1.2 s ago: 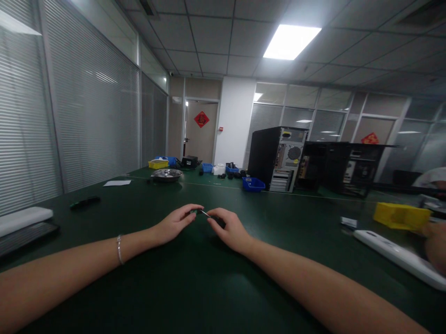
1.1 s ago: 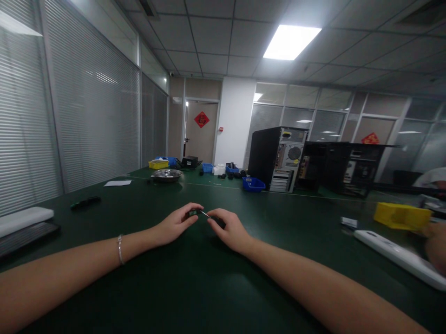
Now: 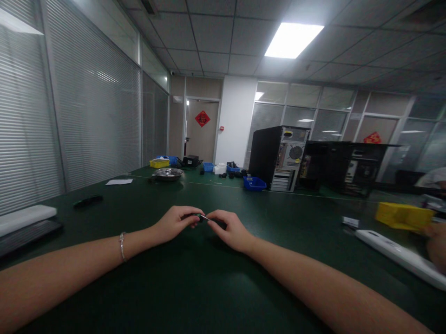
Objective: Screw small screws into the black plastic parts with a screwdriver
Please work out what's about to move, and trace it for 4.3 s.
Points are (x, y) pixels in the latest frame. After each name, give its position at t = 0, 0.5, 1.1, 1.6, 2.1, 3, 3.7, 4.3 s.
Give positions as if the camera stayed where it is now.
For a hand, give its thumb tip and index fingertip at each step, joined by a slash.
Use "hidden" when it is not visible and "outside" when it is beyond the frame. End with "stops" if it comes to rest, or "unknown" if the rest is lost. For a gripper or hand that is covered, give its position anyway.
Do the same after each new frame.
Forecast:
small black plastic part: (198, 219) (194, 226) (192, 229) (193, 234) (196, 228) (199, 226) (199, 225) (201, 218)
left hand: (198, 219)/(205, 216) (198, 218)/(205, 225) (204, 238)/(203, 232) (201, 247)/(199, 235) (199, 237)/(203, 224) (203, 238)/(206, 223) (201, 239)/(206, 224) (204, 224)/(209, 224)
right hand: (210, 223)/(204, 221) (213, 216)/(208, 216) (210, 222)/(207, 222) (212, 255)/(207, 234) (211, 254)/(207, 236) (205, 232)/(207, 221) (205, 234)/(205, 224) (205, 231)/(205, 224)

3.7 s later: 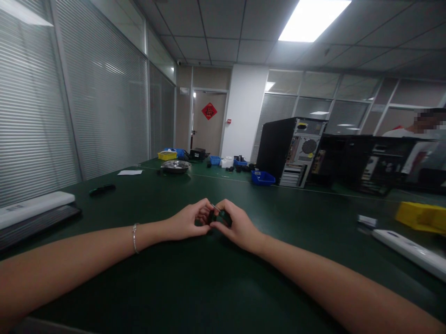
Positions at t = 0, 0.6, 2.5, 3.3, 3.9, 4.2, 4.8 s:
small black plastic part: (210, 217) (211, 210) hidden (205, 176) (211, 203) stops
left hand: (212, 231)/(216, 216) (214, 216)/(219, 216) unknown

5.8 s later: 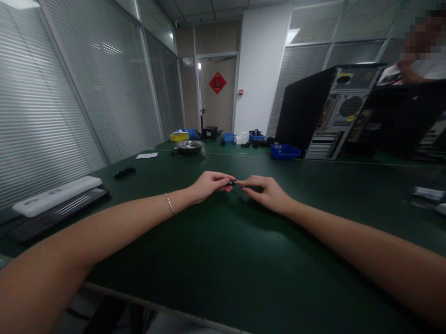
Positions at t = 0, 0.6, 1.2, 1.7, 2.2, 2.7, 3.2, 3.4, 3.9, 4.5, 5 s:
small screwdriver with dark green-black handle: (249, 186) (250, 187) (251, 187) (251, 184) (246, 186) (248, 184) (252, 181) (250, 183) (251, 185) (256, 180) (256, 178)
small black plastic part: (231, 183) (231, 185) (231, 184) (230, 181) (227, 180) (228, 176) (232, 178) (231, 180) (231, 182) (230, 198) (230, 192)
left hand: (230, 182)/(235, 180) (231, 183)/(236, 181) (230, 182)/(236, 180) (230, 179)/(229, 175) (235, 187)/(233, 175) (236, 184)/(233, 176) (235, 181)/(239, 177) (233, 180)/(238, 175) (232, 182)/(236, 178) (236, 194)/(240, 198) (239, 200)/(242, 198)
right hand: (246, 190)/(235, 183) (245, 192)/(236, 184) (245, 191)/(236, 183) (247, 188)/(238, 181) (244, 190)/(235, 184) (245, 188)/(236, 181) (248, 186)/(237, 177) (247, 187)/(237, 179) (247, 189)/(236, 181) (251, 184)/(242, 176) (251, 183)/(242, 175)

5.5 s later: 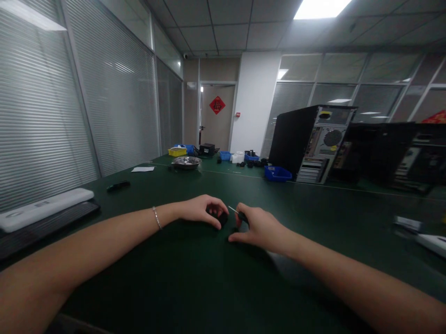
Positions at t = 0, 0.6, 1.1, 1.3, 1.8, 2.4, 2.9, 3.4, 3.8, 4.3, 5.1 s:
small screwdriver with dark green-black handle: (240, 215) (239, 216) (242, 207) (243, 207) (232, 194) (228, 199) (245, 195) (243, 198) (240, 198) stops
small black plastic part: (221, 217) (221, 214) (224, 213) (226, 208) (216, 199) (220, 200) (186, 181) (179, 181) (177, 178) (177, 182) (206, 201)
left hand: (219, 230)/(229, 215) (220, 226)/(228, 211) (224, 225)/(230, 210) (226, 217)/(232, 207) (216, 206)/(222, 195) (223, 202)/(226, 200) (188, 180)/(190, 179) (180, 177)/(183, 177) (179, 177)/(182, 176) (179, 180)/(181, 178) (211, 195)/(214, 195)
right hand: (232, 240)/(239, 224) (234, 238)/(236, 226) (231, 225)/(234, 214) (231, 220)/(236, 211) (222, 204)/(226, 197) (221, 209)/(223, 201) (236, 201)/(239, 197) (235, 202)/(238, 200) (233, 203)/(235, 202) (231, 205)/(232, 206) (230, 206)/(232, 206)

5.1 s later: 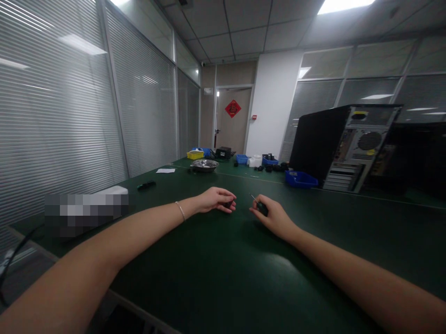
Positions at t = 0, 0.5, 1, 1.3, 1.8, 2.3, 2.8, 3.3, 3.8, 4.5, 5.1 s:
small screwdriver with dark green-black handle: (261, 206) (255, 212) (256, 210) (255, 210) (255, 212) (256, 211) (254, 214) (257, 210) (266, 221) (272, 229) (272, 230)
small black plastic part: (229, 203) (241, 212) (242, 208) (243, 205) (243, 205) (205, 181) (197, 185) (241, 215) (249, 219) (249, 221) (250, 223)
left hand: (234, 199)/(236, 198) (249, 211)/(248, 208) (249, 213)/(249, 205) (248, 210)/(248, 203) (249, 212)/(251, 207) (207, 180)/(210, 179) (203, 181)/(204, 181) (246, 215)/(250, 213) (252, 229)/(259, 226) (252, 227)/(255, 221) (251, 229)/(254, 222)
right hand: (253, 210)/(254, 210) (248, 218)/(246, 210) (250, 216)/(249, 210) (251, 215)/(249, 209) (250, 217)/(247, 209) (252, 214)/(248, 208) (251, 218)/(247, 214) (250, 212)/(249, 206) (262, 229)/(257, 222) (271, 234)/(262, 229) (270, 236)/(261, 230)

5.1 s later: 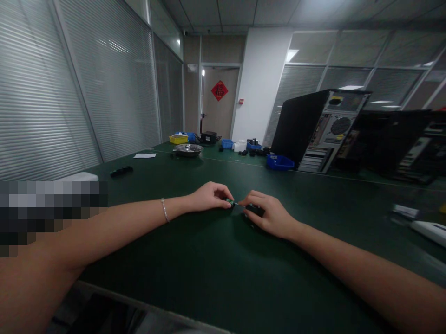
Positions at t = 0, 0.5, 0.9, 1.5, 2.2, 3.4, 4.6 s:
small screwdriver with dark green-black handle: (250, 208) (249, 207) (249, 206) (253, 201) (251, 202) (246, 207) (240, 195)
small black plastic part: (230, 202) (230, 202) (229, 201) (229, 203) (228, 202) (226, 195) (229, 188)
left hand: (231, 208)/(234, 202) (231, 208)/(234, 202) (231, 209)/(232, 198) (230, 205)/(236, 199) (230, 206)/(235, 199) (229, 195)/(233, 188) (233, 192)/(239, 187)
right hand: (248, 213)/(240, 208) (246, 212)/(238, 208) (247, 212)/(239, 207) (250, 205)/(244, 201) (247, 210)/(243, 206) (238, 218)/(243, 212) (233, 197)/(233, 191)

